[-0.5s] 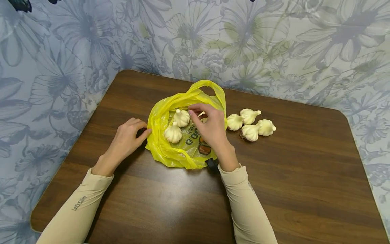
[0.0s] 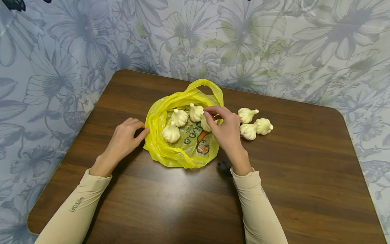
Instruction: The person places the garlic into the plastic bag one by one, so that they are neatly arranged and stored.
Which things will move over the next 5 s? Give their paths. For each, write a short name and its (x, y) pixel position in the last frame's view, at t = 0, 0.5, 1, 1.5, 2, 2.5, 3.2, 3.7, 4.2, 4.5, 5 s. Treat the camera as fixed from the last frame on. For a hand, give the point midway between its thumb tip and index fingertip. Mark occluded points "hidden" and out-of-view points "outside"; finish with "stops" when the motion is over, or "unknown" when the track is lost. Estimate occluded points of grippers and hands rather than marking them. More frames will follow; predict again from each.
white garlic bulb: (248, 131) (248, 131) (248, 131) (248, 131) (248, 133) (249, 133) (251, 131) (249, 129) (240, 126) (233, 124) (222, 121)
right hand: (204, 111) (237, 112) (259, 116) (259, 120) (256, 123) (256, 124) (260, 121) (259, 119) (249, 115) (242, 114) (231, 109)

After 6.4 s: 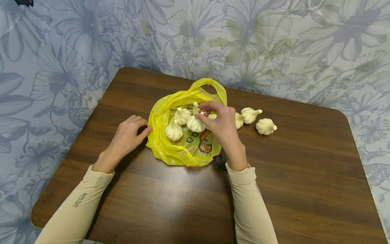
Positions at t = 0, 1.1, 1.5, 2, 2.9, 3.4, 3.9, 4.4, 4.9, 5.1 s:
white garlic bulb: (238, 121) (238, 121) (238, 121) (238, 121) (238, 121) (234, 122) (236, 123) (239, 117) (232, 117) (226, 118)
right hand: (196, 111) (195, 113) (198, 110) (211, 109) (243, 109) (243, 113) (244, 113) (249, 107) (242, 106) (235, 107)

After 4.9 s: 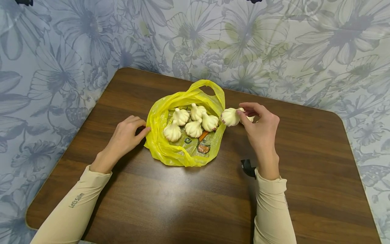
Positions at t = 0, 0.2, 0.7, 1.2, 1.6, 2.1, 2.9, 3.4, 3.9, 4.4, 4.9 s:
white garlic bulb: (230, 117) (225, 118) (212, 123) (201, 128) (204, 132) (207, 135) (209, 140) stops
right hand: (240, 107) (234, 108) (218, 114) (206, 119) (206, 122) (208, 126) (209, 131) (214, 123) (229, 116) (254, 114) (271, 118)

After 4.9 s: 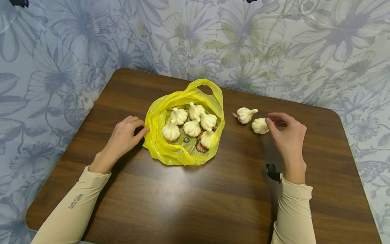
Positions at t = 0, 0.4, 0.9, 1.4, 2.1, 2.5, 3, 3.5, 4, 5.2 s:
white garlic bulb: (260, 126) (260, 126) (260, 126) (263, 128) (265, 123) (250, 122) (237, 123) (223, 121) (204, 125) (177, 144)
right hand: (268, 116) (267, 121) (269, 122) (274, 121) (277, 114) (261, 113) (246, 114) (231, 112) (208, 117) (173, 141)

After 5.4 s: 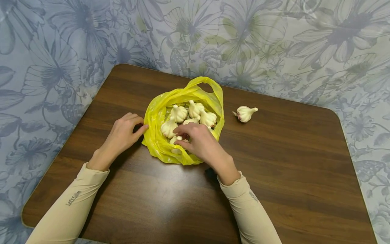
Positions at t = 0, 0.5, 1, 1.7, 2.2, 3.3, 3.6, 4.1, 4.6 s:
purple-tinged garlic bulb: (245, 114) (245, 114) (245, 114) (245, 114) (245, 114) (242, 117) (243, 116) (241, 113) (226, 113)
right hand: (173, 139) (179, 135) (198, 121) (240, 106) (259, 104) (253, 110) (254, 108) (253, 105) (237, 104)

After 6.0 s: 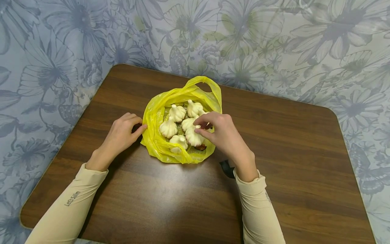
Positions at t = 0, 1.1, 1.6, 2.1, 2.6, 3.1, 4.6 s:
purple-tinged garlic bulb: (194, 136) (194, 144) stops
right hand: (195, 129) (192, 141) (192, 141) (184, 144) (180, 135) (177, 137) (238, 104)

